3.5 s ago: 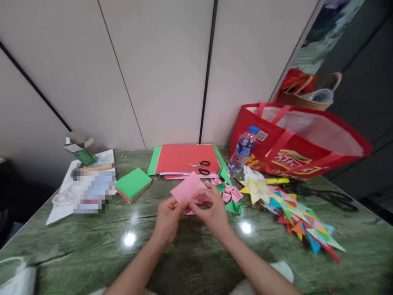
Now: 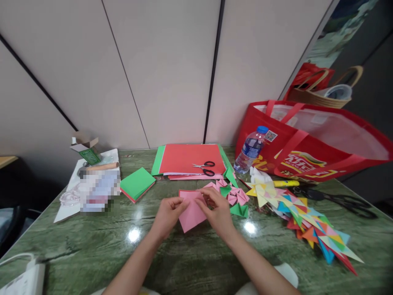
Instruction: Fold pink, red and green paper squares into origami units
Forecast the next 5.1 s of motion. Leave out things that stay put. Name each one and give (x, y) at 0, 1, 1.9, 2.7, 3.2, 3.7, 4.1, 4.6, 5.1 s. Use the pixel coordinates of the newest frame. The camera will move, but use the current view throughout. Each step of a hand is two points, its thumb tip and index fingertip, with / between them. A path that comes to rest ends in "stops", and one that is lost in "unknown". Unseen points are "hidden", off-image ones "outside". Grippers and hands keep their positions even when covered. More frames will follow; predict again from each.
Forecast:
pink paper square: (192, 214) (189, 216) (192, 219) (193, 220) (193, 221) (195, 223) (193, 220) (195, 221) (194, 224)
left hand: (191, 203)/(195, 205) (191, 203)/(191, 209) (193, 206)/(192, 213) (195, 210)/(194, 212) (197, 213)/(196, 212) (197, 217)/(193, 212) (196, 213)/(191, 210) (199, 210)/(195, 210) (194, 204)/(194, 212)
right hand: (199, 200)/(196, 193) (193, 207)/(198, 202) (195, 214)/(198, 204) (195, 215)/(197, 204) (196, 216)/(196, 205) (197, 206)/(199, 208) (195, 206)/(195, 204) (197, 206)/(198, 205) (195, 209)/(196, 208)

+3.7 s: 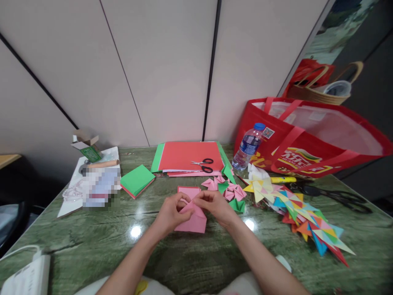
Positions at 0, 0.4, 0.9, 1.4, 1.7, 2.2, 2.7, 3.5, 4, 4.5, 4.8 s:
pink paper square: (192, 217) (190, 214) (192, 215) (191, 218) (192, 221) (191, 217) (176, 202) (191, 192) (191, 186) stops
left hand: (194, 211)/(190, 207) (193, 208)/(188, 205) (196, 205)/(192, 205) (191, 199)/(191, 206) (193, 204)/(190, 208) (192, 202)/(189, 207) (175, 187)/(171, 192) (191, 203)/(191, 194) (189, 200)/(191, 198) (191, 200)/(186, 181) (190, 198)/(192, 194)
right hand: (193, 201)/(196, 203) (192, 201)/(192, 199) (194, 201)/(195, 200) (192, 204)/(193, 202) (191, 207)/(194, 206) (192, 206)/(194, 206) (202, 199)/(201, 200) (199, 199)/(193, 200) (194, 199)/(193, 198) stops

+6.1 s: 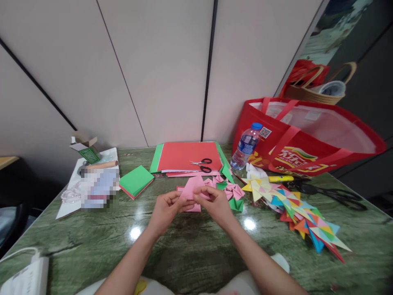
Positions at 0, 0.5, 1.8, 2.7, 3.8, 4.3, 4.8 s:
pink paper square: (193, 187) (194, 187) (194, 189) (190, 187) (195, 212) (195, 222) (193, 221)
left hand: (189, 198)/(192, 197) (189, 197)/(187, 200) (191, 200)/(189, 202) (185, 196)/(183, 197) (191, 209)/(185, 184) (194, 213)/(189, 186) (193, 212)/(189, 187)
right hand: (195, 197)/(194, 194) (195, 197)/(194, 194) (193, 201)/(196, 192) (201, 197)/(202, 181) (197, 194)/(194, 189) (191, 202)/(188, 199) (191, 203)/(193, 206)

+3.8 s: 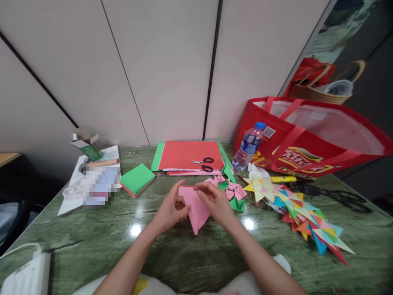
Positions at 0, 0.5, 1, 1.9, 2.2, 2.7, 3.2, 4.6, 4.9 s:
pink paper square: (196, 211) (196, 221) (195, 220) (192, 213) (194, 213) (191, 211) (189, 210) (191, 212) (191, 213)
left hand: (193, 208)/(187, 183) (195, 212)/(191, 185) (194, 211)/(191, 186) (192, 200)/(192, 205) (193, 199)/(192, 208) (191, 197)/(192, 203) (189, 196)/(191, 198) (198, 209)/(198, 210) (196, 208)/(195, 214)
right hand: (199, 193)/(196, 188) (192, 201)/(190, 198) (193, 202)/(194, 205) (194, 198)/(192, 196) (194, 199)/(193, 198) (195, 200)/(188, 197) (193, 200)/(184, 196) (194, 197)/(193, 200) (194, 197)/(194, 201)

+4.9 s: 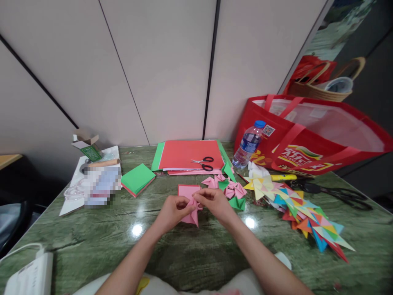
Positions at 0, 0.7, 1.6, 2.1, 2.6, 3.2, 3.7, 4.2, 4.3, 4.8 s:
left hand: (197, 206)/(196, 213) (195, 203)/(193, 207) (193, 202)/(191, 208) (194, 204)/(189, 210) (196, 206)/(190, 212) (196, 205)/(184, 214) (196, 204)/(188, 214) (196, 205)/(187, 215) (197, 206)/(187, 216) (197, 206)/(193, 213)
right hand: (194, 196)/(194, 200) (193, 201)/(199, 196) (192, 205)/(193, 199) (192, 207)/(193, 199) (192, 206)/(193, 199) (193, 206)/(193, 199) (194, 203)/(195, 196) stops

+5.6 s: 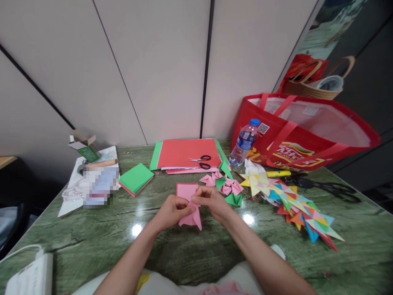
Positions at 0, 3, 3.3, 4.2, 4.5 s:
pink paper square: (192, 215) (190, 205) (181, 196) (188, 205) (180, 197)
left hand: (195, 207)/(179, 214) (193, 201)/(186, 210) (187, 193)/(187, 199) (185, 191)/(184, 200) (176, 185)/(175, 193)

